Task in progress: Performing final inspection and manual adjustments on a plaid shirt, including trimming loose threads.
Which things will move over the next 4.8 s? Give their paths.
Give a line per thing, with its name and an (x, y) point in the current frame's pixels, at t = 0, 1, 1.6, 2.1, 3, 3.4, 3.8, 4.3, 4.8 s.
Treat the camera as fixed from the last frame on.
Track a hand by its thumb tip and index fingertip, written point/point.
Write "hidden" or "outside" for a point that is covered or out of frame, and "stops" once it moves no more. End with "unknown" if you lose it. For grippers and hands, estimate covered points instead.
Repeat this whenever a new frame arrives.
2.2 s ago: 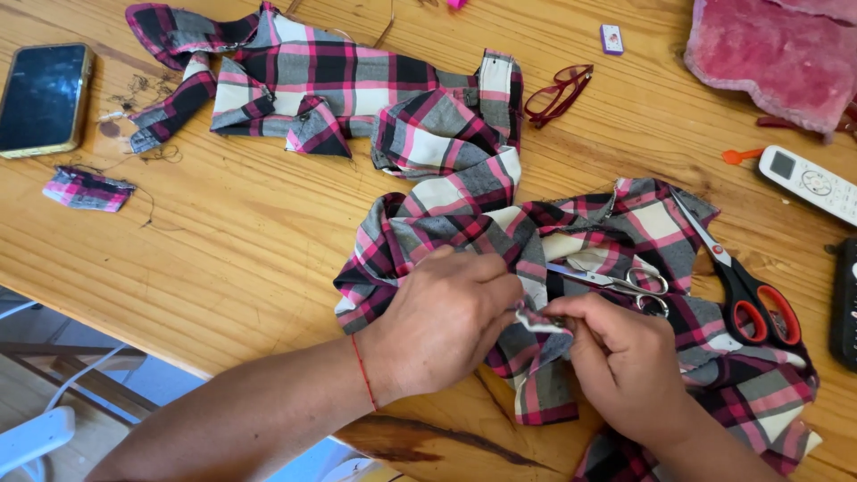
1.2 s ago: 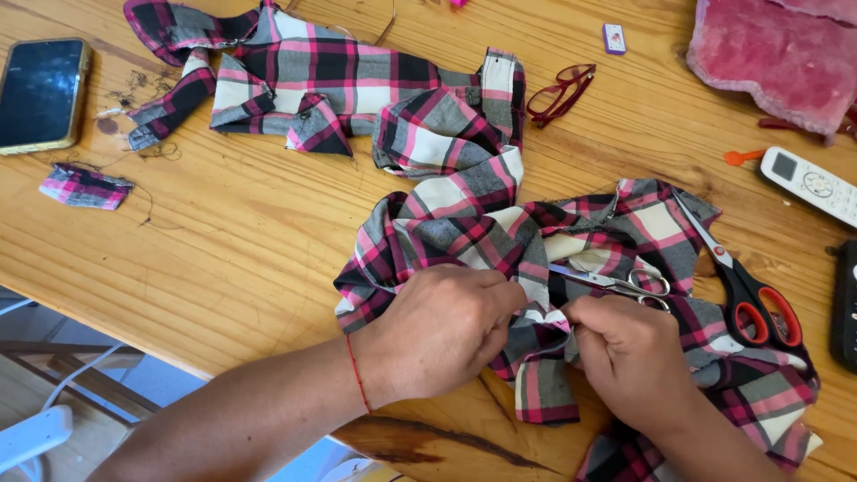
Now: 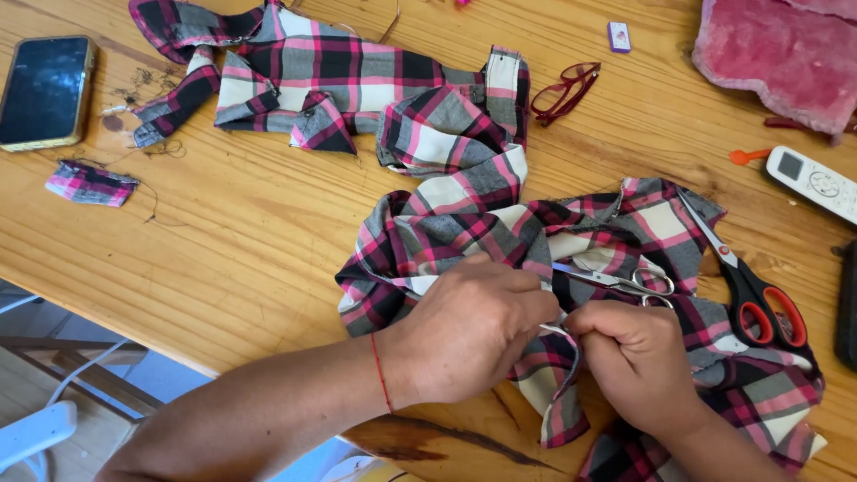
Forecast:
left hand: (525, 312)/(537, 329) (556, 312)/(544, 319) (522, 289)/(518, 300) (536, 308)/(530, 317) (469, 285)/(485, 281) (492, 313)/(519, 310) (493, 319)/(540, 336) (473, 295)/(501, 295) (530, 318)/(543, 322)
right hand: (590, 329)/(569, 350) (596, 314)/(575, 336) (573, 336)/(562, 351) (616, 328)/(594, 341) (631, 293)/(624, 296) (637, 293)/(631, 297) (604, 320)/(595, 335) (591, 314)/(582, 334) (626, 315)/(618, 324)

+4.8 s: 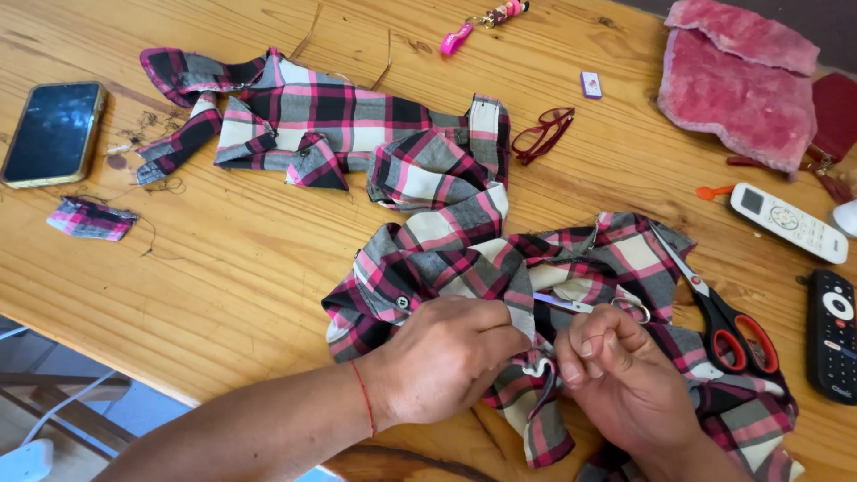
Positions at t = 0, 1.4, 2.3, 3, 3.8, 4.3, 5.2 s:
left hand: (512, 345)/(524, 349) (442, 296)/(475, 305) (483, 324)/(498, 327) (429, 279)/(437, 279) (441, 247)/(431, 265) (449, 256)/(435, 275) (480, 287)/(472, 242)
right hand: (602, 342)/(595, 350) (599, 312)/(596, 326) (597, 313)/(590, 332) (590, 308)/(582, 322) (604, 318)/(596, 308) (598, 336)/(594, 337) (618, 302)/(609, 313)

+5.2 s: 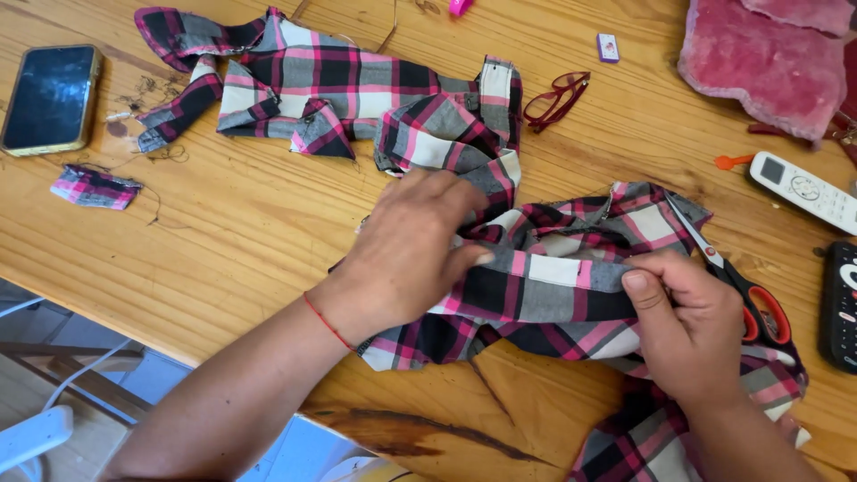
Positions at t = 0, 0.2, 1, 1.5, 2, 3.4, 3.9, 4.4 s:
pink, black and white plaid shirt: (536, 287) (543, 314) (543, 310) (543, 310) (547, 294) (548, 289) (533, 304) (537, 294)
left hand: (490, 256)/(482, 210) (578, 289)/(571, 290) (566, 274)/(543, 303) (566, 271)/(515, 295) (546, 255)/(513, 281) (501, 301)/(509, 305) (503, 297)/(557, 285) (521, 292)/(537, 282)
right hand: (631, 271)/(621, 282) (629, 281)/(615, 285) (578, 292)/(573, 311) (563, 307)/(586, 315) (589, 313)/(579, 314) (583, 313)/(582, 324) (544, 323)/(546, 261) (543, 321)/(543, 317)

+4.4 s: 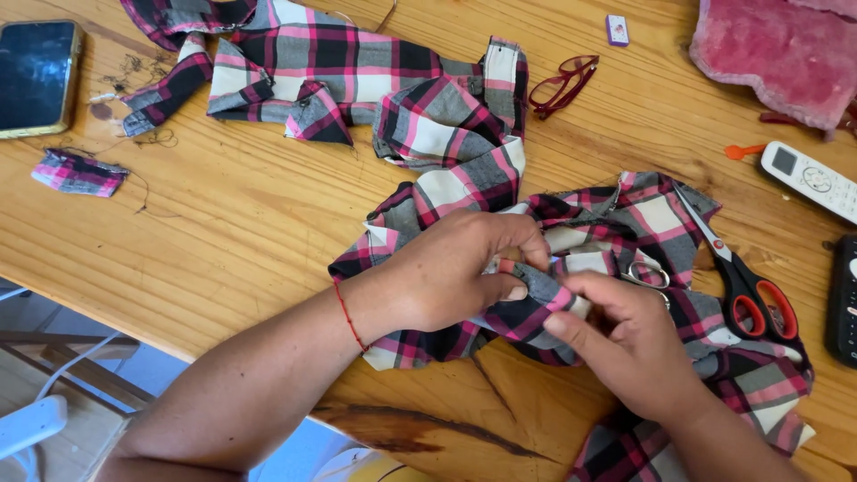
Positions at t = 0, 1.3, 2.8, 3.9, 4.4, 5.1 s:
pink, black and white plaid shirt: (541, 289) (546, 293) (557, 282) (555, 243) (568, 231) (501, 329)
left hand: (525, 288)/(542, 277) (546, 279)/(525, 292) (502, 245)/(496, 218) (365, 176)/(382, 155) (331, 92)/(340, 91) (199, 151)/(213, 126)
right hand: (547, 317)/(547, 313) (546, 336)/(566, 326) (668, 258)/(651, 237) unknown

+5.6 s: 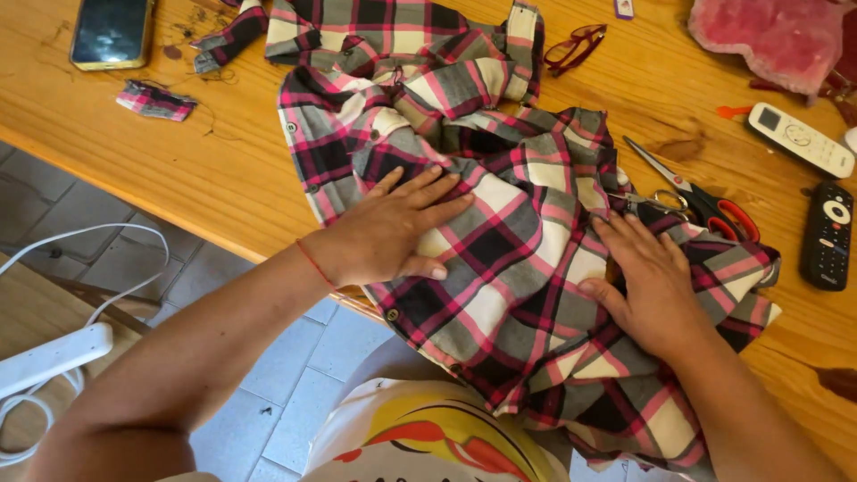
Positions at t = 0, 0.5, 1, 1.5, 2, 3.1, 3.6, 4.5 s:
pink, black and white plaid shirt: (522, 241) (551, 218) (537, 221) (541, 201) (489, 203) (477, 202) (476, 209) (529, 227)
left hand: (449, 276)/(472, 199) (499, 326)/(534, 251) (469, 272)/(478, 195) (448, 239)/(452, 167) (391, 250)/(376, 172) (409, 373)/(423, 294) (413, 390)/(422, 299) (470, 344)/(494, 334)
right hand: (582, 282)/(594, 223) (653, 213)/(627, 182) (559, 287)/(552, 214) (458, 238)/(452, 190) (476, 258)/(487, 182) (437, 276)/(431, 280) (464, 280)/(452, 284) (531, 309)/(528, 322)

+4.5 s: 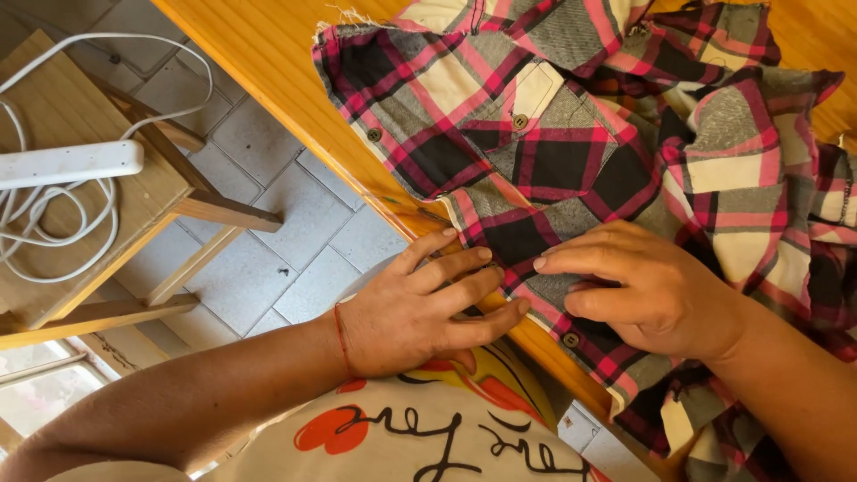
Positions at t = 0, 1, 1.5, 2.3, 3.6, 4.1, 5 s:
pink, black and white plaid shirt: (623, 187) (627, 206) (623, 199) (598, 182) (643, 150) (649, 117) (687, 100)
left hand: (488, 307)/(522, 307) (412, 223)/(435, 103) (419, 104)/(393, 2) (392, 114)/(380, 62) (538, 190)/(517, 219) (615, 141)/(589, 162) (629, 133)/(611, 153)
right hand: (578, 291)/(569, 304) (586, 398)/(579, 376) (586, 350)/(595, 368) (563, 319)/(580, 267) (568, 209)/(578, 189) (609, 177)/(624, 172) (623, 155)/(635, 145)

